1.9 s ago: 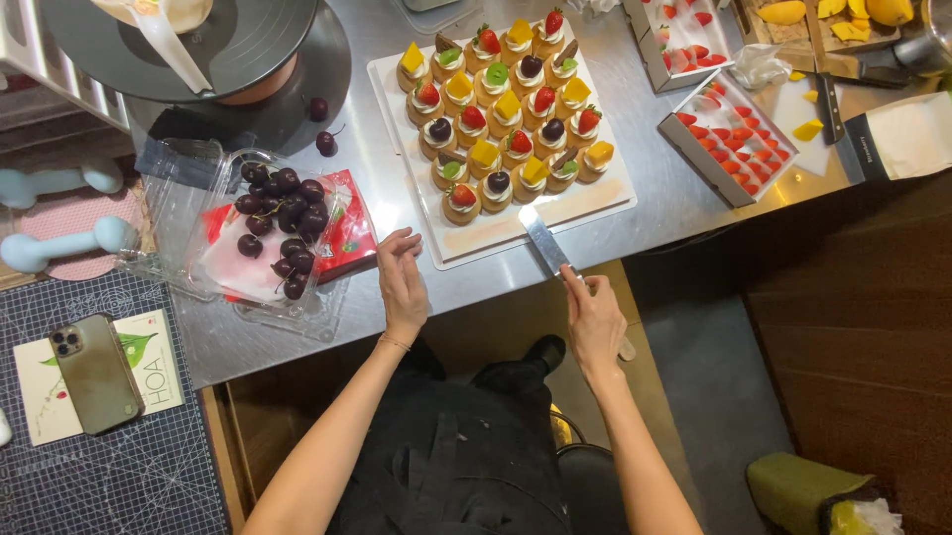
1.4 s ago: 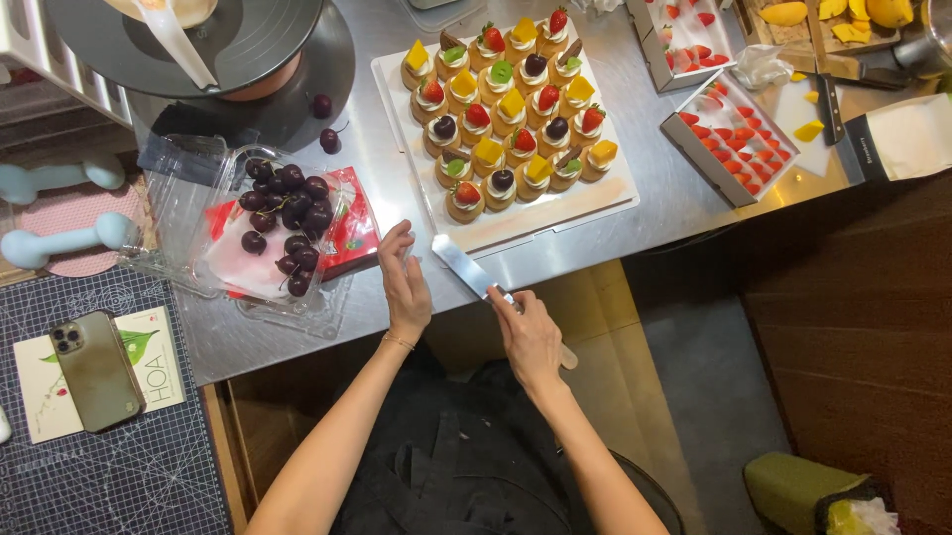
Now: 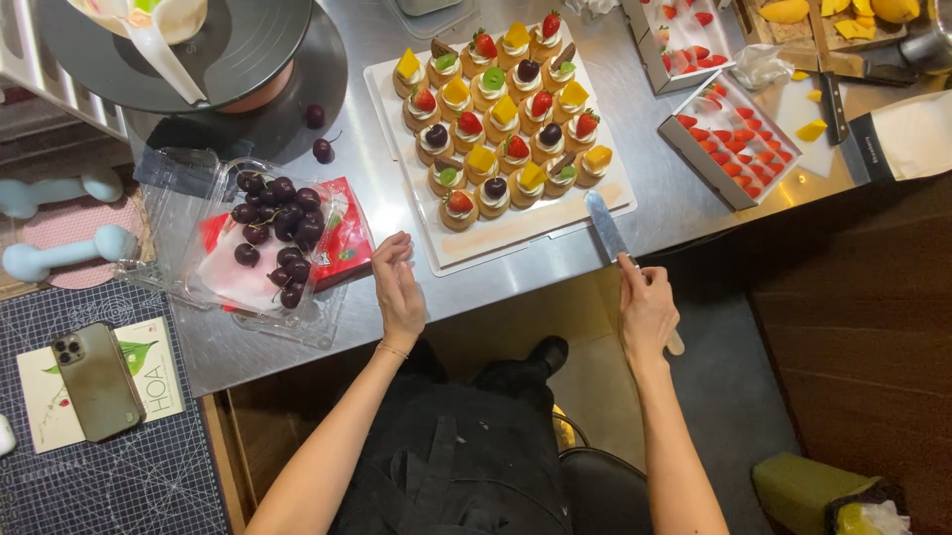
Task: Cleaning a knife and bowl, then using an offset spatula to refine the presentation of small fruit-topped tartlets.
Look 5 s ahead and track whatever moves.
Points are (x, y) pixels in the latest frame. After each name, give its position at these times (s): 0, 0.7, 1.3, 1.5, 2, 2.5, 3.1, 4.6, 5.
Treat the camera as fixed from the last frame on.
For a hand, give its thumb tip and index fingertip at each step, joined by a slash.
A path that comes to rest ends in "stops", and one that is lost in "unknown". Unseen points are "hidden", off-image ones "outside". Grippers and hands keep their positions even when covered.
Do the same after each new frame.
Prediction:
offset spatula with wooden handle: (626, 263) (628, 263) (535, 293) (500, 303) (511, 299) (558, 284) (641, 255) (510, 299) (492, 330)
right hand: (622, 274)/(621, 256) (625, 269)/(625, 254) (534, 304)/(529, 281) (502, 317)/(496, 293) (512, 313)/(506, 289) (555, 298)/(549, 275) (639, 265)/(638, 249) (511, 313)/(503, 291) (493, 344)/(487, 322)

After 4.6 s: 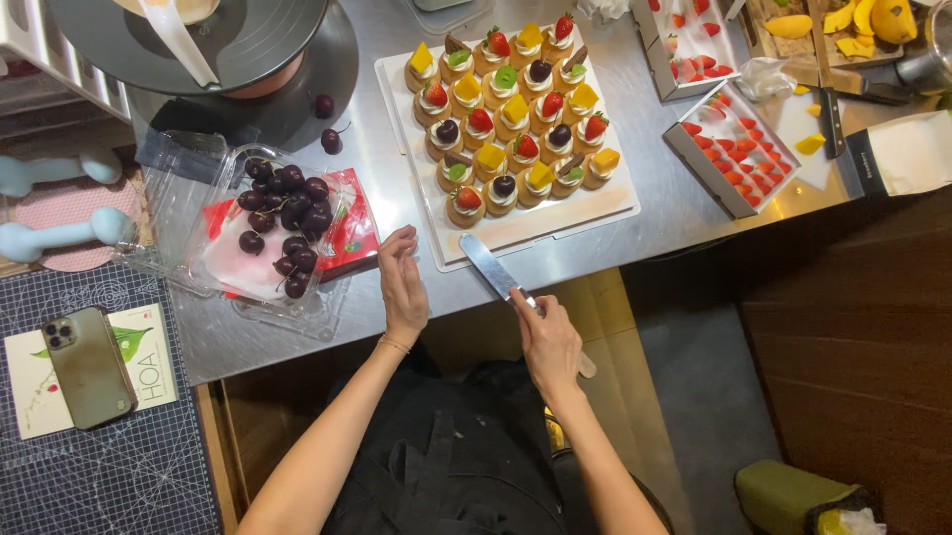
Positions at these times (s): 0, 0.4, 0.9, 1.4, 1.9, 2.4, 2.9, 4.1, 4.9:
offset spatula with wooden handle: (521, 297) (503, 327) (696, 307) (737, 286) (704, 277) (649, 263) (735, 229) (664, 257) (531, 415)
crumpled white tissue: (604, 9) (604, 9) (604, 9) (604, 9) (604, 9) (604, 9) (604, 9) (566, 258) (344, 291)
left hand: (408, 257)/(409, 242) (407, 263)/(411, 247) (602, 240)/(575, 257) (597, 213)/(573, 233) (545, 230)/(529, 259) (443, 262)/(431, 282) (661, 48)/(639, 21) (577, 254)/(573, 238) (364, 299)/(359, 284)
right hand: (521, 312)/(515, 288) (503, 342)/(498, 319) (703, 328)/(700, 310) (748, 302)/(741, 288) (716, 292)/(713, 277) (657, 285)/(658, 271) (743, 244)/(725, 232) (694, 253)/(660, 249) (550, 417)/(534, 427)

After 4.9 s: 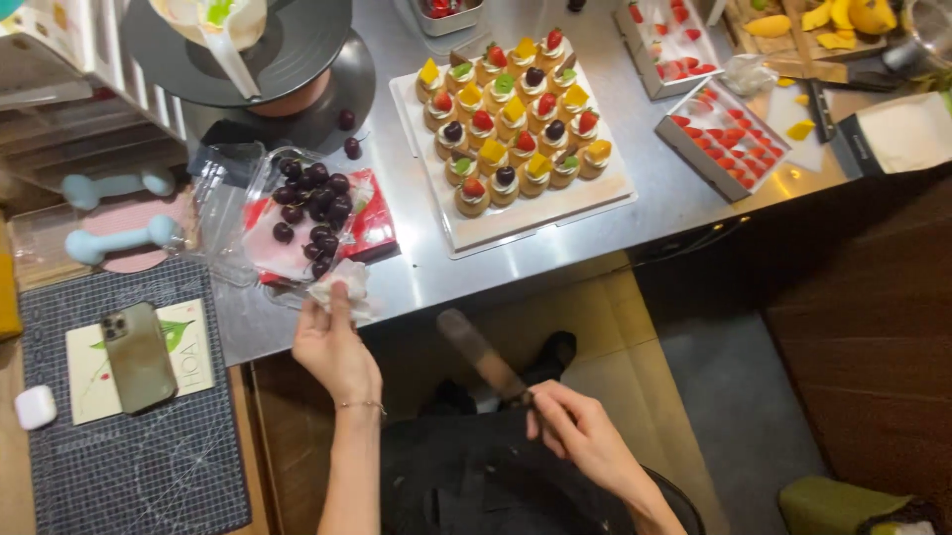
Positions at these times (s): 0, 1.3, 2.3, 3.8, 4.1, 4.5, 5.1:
offset spatula with wooden handle: (521, 394) (543, 262) (657, 232) (524, 272) (530, 273) (580, 256) (672, 233)
crumpled white tissue: (344, 288) (429, 255) (432, 253) (413, 259) stops
left hand: (358, 289)/(355, 277) (425, 252)/(418, 249) (425, 253)/(417, 250) (410, 258)/(402, 252) stops
right hand: (539, 394)/(525, 406) (545, 276)/(539, 255) (659, 242)/(658, 229) (524, 289)/(519, 268) (531, 286)/(524, 265) (581, 270)/(577, 251) (667, 243)/(669, 229)

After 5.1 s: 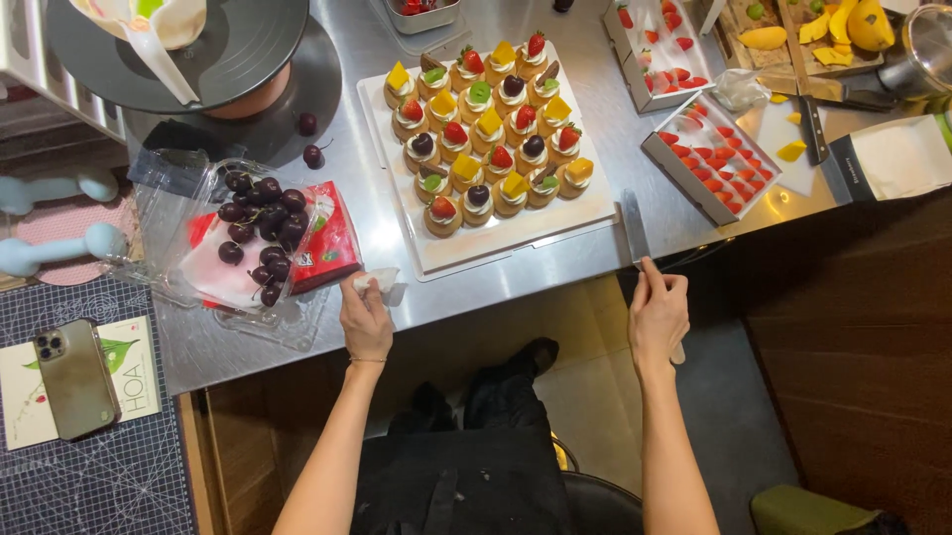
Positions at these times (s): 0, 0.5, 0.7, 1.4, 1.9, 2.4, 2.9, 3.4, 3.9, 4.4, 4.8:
offset spatula with wooden handle: (644, 265) (584, 273) (554, 281) (454, 325) (598, 351) (656, 329) (544, 322) (462, 308) (505, 295) (578, 281) (673, 270)
crumpled white tissue: (376, 281) (377, 281) (376, 280) (365, 285) (382, 290) (433, 371) (392, 340) (371, 299) stops
left hand: (372, 281)/(364, 274) (373, 281)/(365, 274) (372, 281)/(364, 274) (360, 286)/(354, 278) (363, 294)/(367, 282) (440, 381)/(422, 375) (376, 345)/(373, 340) (357, 294)/(356, 291) stops
right hand: (639, 274)/(642, 260) (584, 283)/(583, 269) (555, 292)/(554, 277) (459, 338)/(454, 317) (598, 373)/(594, 350) (670, 339)/(650, 325) (556, 336)/(545, 319) (466, 325)/(459, 300) (505, 312)/(501, 287) (578, 294)/(577, 275) (665, 285)/(672, 270)

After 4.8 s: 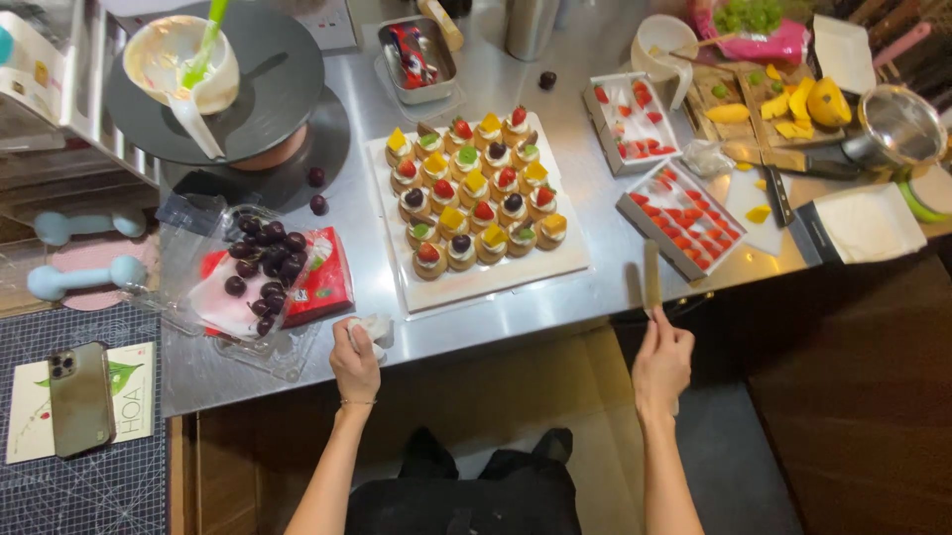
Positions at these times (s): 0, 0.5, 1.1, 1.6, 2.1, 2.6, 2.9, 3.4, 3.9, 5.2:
offset spatula with wooden handle: (656, 309) (393, 42) outside (224, 4) outside (227, 17) (245, 18) (492, 263) (463, 334) (486, 320)
crumpled white tissue: (373, 331) (291, 254) hidden hidden hidden hidden hidden (348, 316) (370, 320) (369, 316)
left hand: (357, 326)/(356, 321) (275, 249)/(284, 241) (188, 91)/(160, 92) (196, 97)/(166, 92) (203, 102)/(177, 98) (217, 102)/(191, 103) (201, 104)/(162, 100) (330, 292)/(351, 300) (353, 293)/(365, 303) (354, 291)/(365, 302)
right hand: (649, 323)/(655, 309) (397, 45)/(399, 39) outside (195, 16)/(208, 21) outside (187, 27)/(205, 26) (210, 12)/(233, 26) (494, 292)/(489, 265) (458, 342)/(455, 317) (482, 329)/(482, 303)

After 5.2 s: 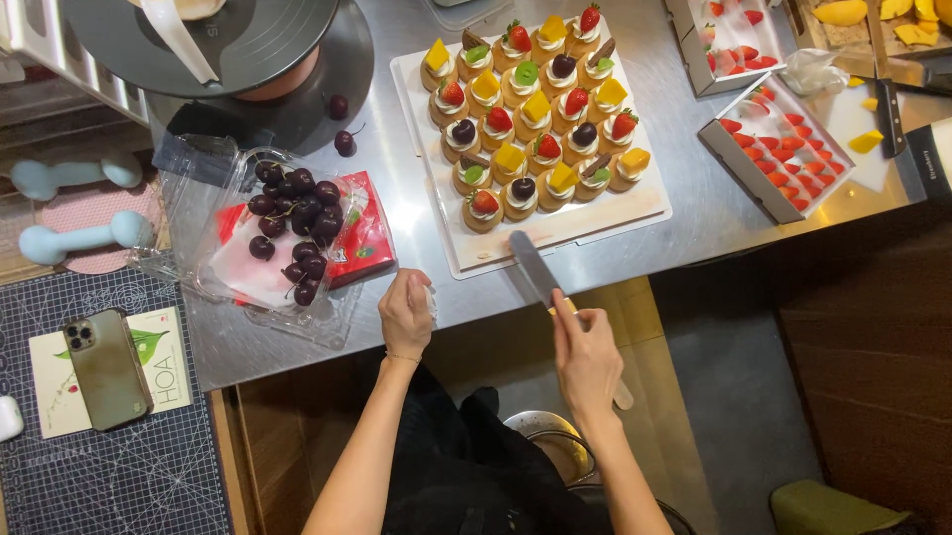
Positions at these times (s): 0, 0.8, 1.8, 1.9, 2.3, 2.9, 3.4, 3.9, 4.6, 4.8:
offset spatula with wooden handle: (562, 309) (597, 292) (633, 280) (615, 284) (537, 305) (523, 304) (597, 286) (678, 269) (644, 273) (614, 283)
right hand: (557, 318)/(558, 291) (590, 300)/(593, 275) (627, 288)/(629, 266) (609, 294)/(612, 272) (532, 317)/(529, 290) (522, 318)/(518, 287) (590, 296)/(592, 271) (671, 276)/(678, 256) (638, 283)/(640, 261) (609, 294)/(611, 270)

